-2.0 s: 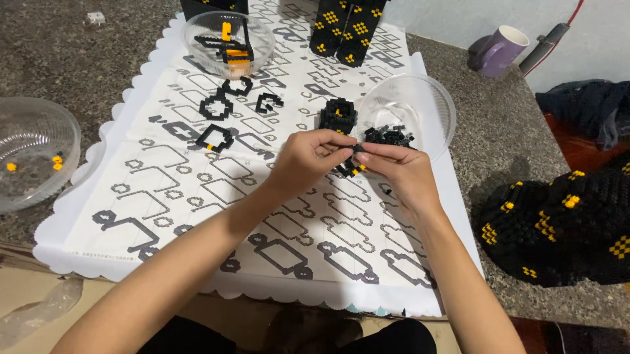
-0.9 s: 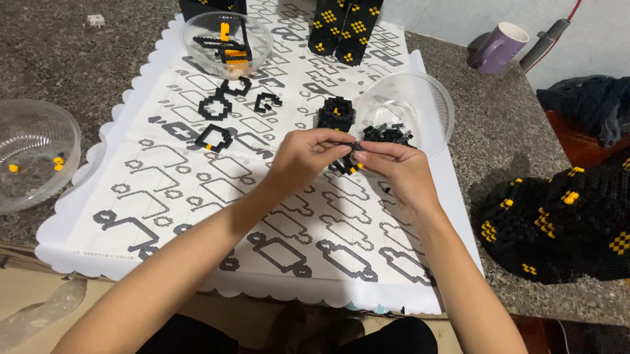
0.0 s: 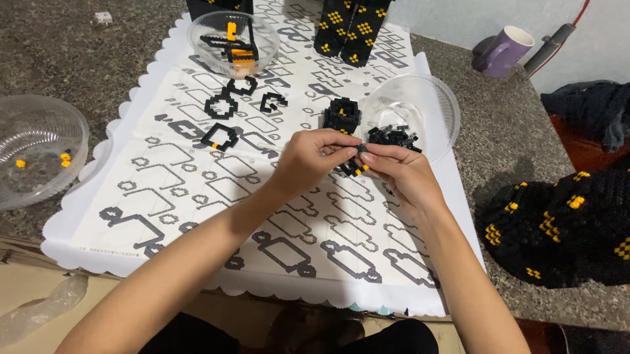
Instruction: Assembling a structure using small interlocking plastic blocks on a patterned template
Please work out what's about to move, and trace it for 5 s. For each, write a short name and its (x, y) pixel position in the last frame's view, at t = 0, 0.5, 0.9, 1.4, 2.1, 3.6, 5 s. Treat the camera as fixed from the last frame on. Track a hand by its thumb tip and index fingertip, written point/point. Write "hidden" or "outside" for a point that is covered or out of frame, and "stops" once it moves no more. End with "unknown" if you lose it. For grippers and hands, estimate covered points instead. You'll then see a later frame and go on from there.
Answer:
black and yellow block ring: (353, 163) (352, 164) (347, 166) (348, 180) (339, 194) stops
small white plastic hammer: hidden hidden hidden hidden (339, 155) (331, 174) (332, 167)
left hand: (353, 147)/(360, 140) (351, 152)/(358, 143) (349, 149)/(354, 138) (352, 162)/(351, 158) (331, 154)/(330, 160) (339, 170)/(332, 174) (331, 172)/(333, 170)
right hand: (363, 158)/(367, 147) (361, 160)/(365, 148) (357, 164)/(364, 151) (359, 173)/(359, 160) (346, 209)/(343, 174) (342, 210)/(340, 166) (344, 209)/(340, 164)

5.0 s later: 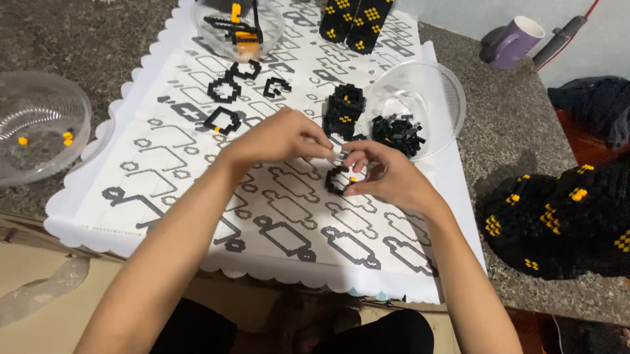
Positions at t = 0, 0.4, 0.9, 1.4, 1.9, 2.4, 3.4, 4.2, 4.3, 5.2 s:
black and yellow block ring: (342, 180) (347, 167) (357, 151) (356, 147) (349, 120) (346, 120) (358, 152) stops
left hand: (333, 157)/(336, 156) (332, 142)/(332, 140) (350, 142)/(353, 134) (352, 144)/(356, 129) (342, 119)/(339, 104) (340, 116)/(339, 103) (352, 146)/(356, 135) (348, 139)/(354, 128) stops
right hand: (346, 196)/(343, 150) (353, 181)/(352, 136) (364, 152)/(377, 121) (364, 150)/(377, 122) (467, 107)/(475, 105) (429, 190)/(431, 181) (399, 139)/(392, 134) (378, 135)/(380, 131) (378, 135)/(379, 130) (373, 136)/(375, 133)

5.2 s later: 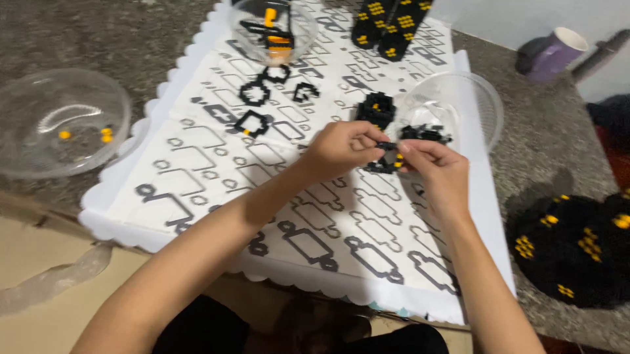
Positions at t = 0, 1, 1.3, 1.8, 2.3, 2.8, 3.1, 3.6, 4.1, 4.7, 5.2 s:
right hand: (402, 146)/(404, 143) (403, 153)/(395, 147) (400, 155)/(391, 148) (402, 158)/(400, 145) (399, 157)/(395, 143) (396, 159)/(397, 143) (395, 159)/(397, 141) (395, 161)/(395, 141) stops

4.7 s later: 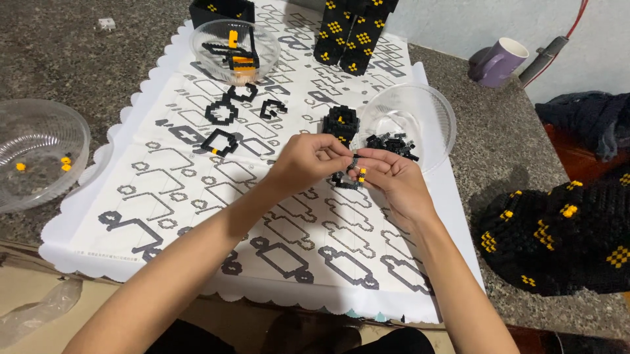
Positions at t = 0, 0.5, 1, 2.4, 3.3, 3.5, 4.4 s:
black and yellow block ring: (348, 176) (347, 176) (346, 177) (346, 190) (339, 195) stops
small white plastic hammer: hidden hidden hidden (331, 166) (348, 167) (347, 164) (349, 160)
left hand: (343, 164)/(345, 161) (341, 163)/(346, 161) (342, 165)/(346, 159) (327, 157)/(326, 148) (338, 170)/(338, 174) (338, 167)/(338, 171) (340, 161)/(343, 163)
right hand: (359, 172)/(358, 152) (358, 172)/(358, 154) (359, 172)/(358, 154) (350, 181)/(352, 168) (345, 209)/(347, 172) (343, 208)/(345, 172) (343, 208)/(346, 177)

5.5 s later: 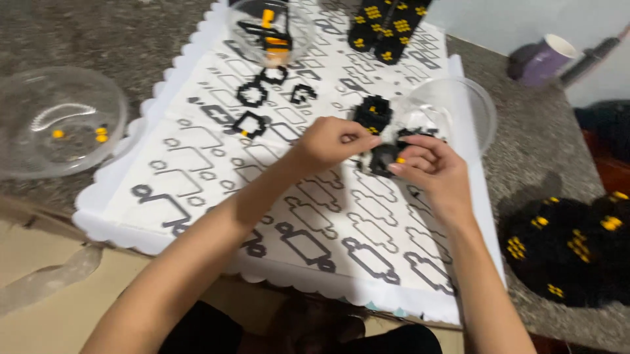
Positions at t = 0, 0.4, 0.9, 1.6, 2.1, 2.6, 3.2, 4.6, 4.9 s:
black and yellow block ring: (386, 160) (382, 152) stops
right hand: (393, 171)/(408, 139) (442, 142)/(457, 129) (467, 148)/(478, 141) (445, 152)/(450, 138) (448, 144)/(458, 133) (455, 142)/(450, 139) (439, 150)/(439, 136) (438, 156)/(432, 153) (435, 156)/(431, 143)

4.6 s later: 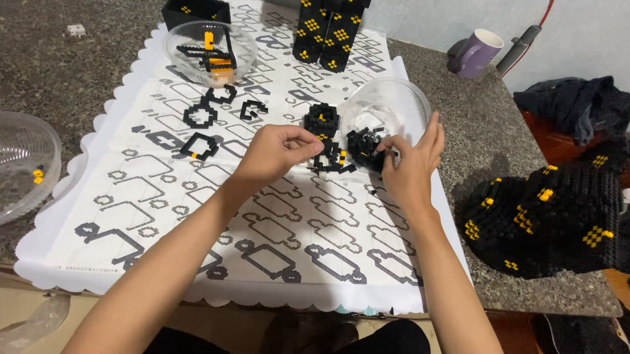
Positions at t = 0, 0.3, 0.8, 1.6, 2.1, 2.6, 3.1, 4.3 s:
right hand: (388, 154)/(381, 152) (386, 154)/(380, 143) (407, 144)/(412, 135) (368, 198)/(364, 193) (408, 148)/(408, 141) (393, 153)/(398, 152) (397, 151)/(399, 153) (409, 156)/(392, 156)

